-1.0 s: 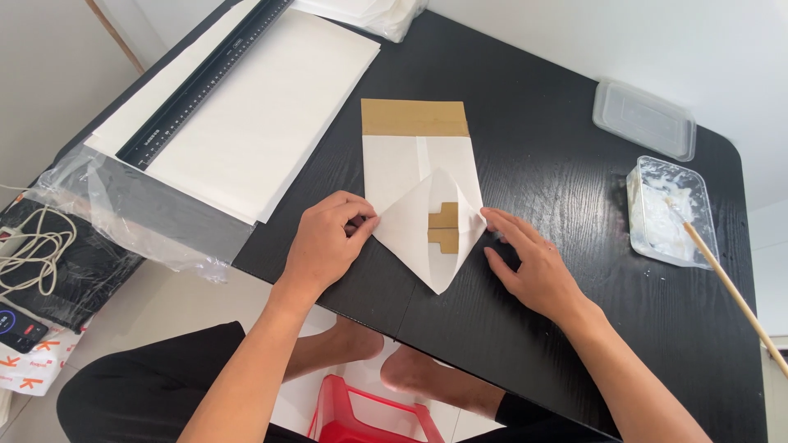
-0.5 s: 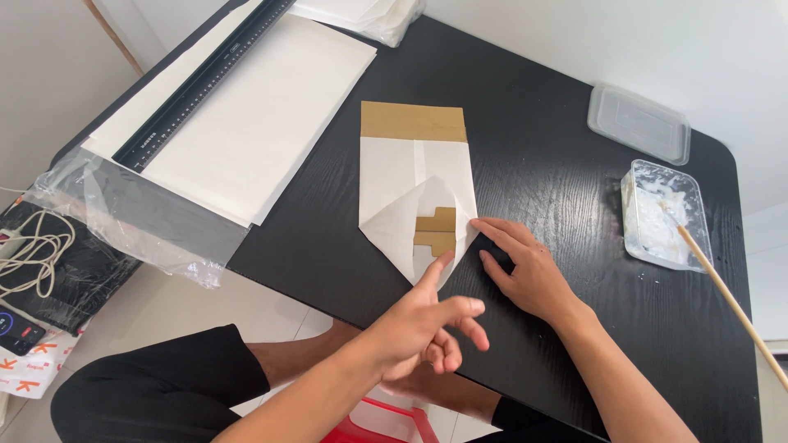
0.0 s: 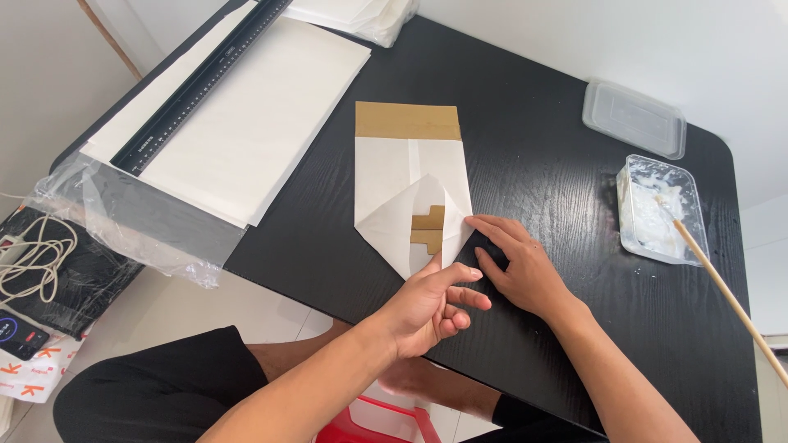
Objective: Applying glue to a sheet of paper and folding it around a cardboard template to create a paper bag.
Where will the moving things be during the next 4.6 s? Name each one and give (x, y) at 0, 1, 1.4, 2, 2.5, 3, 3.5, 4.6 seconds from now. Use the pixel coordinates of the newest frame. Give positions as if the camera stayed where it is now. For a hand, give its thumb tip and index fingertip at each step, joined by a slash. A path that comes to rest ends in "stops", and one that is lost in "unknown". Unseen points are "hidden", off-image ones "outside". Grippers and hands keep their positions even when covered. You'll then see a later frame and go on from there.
left hand: (478, 272)/(475, 248) (359, 209)/(359, 208) (368, 213)/(361, 220) (445, 269)/(434, 237) (461, 261)/(462, 260) (436, 302)/(426, 281) (361, 208)/(364, 201) (365, 210)/(365, 213)
right hand: (481, 250)/(467, 221) (478, 251)/(466, 223) (478, 252)/(465, 223) (478, 253)/(465, 222) (477, 255)/(465, 223) (479, 256)/(465, 222) (476, 255)/(464, 223) (475, 267)/(456, 247)

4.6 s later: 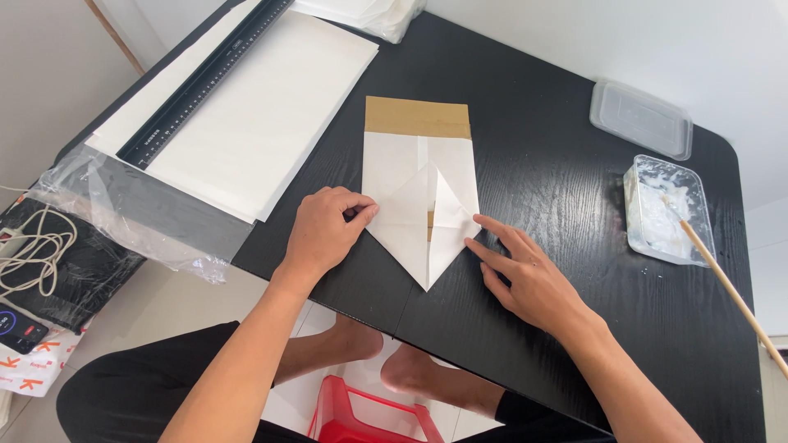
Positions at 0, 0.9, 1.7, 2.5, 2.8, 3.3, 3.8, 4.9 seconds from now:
right hand: (484, 263)/(465, 244) (482, 264)/(462, 256) (456, 287)/(437, 289) (458, 289)/(435, 292) (489, 270)/(470, 276) (424, 272)/(413, 259) (383, 279)/(391, 242) (389, 291)/(399, 247)

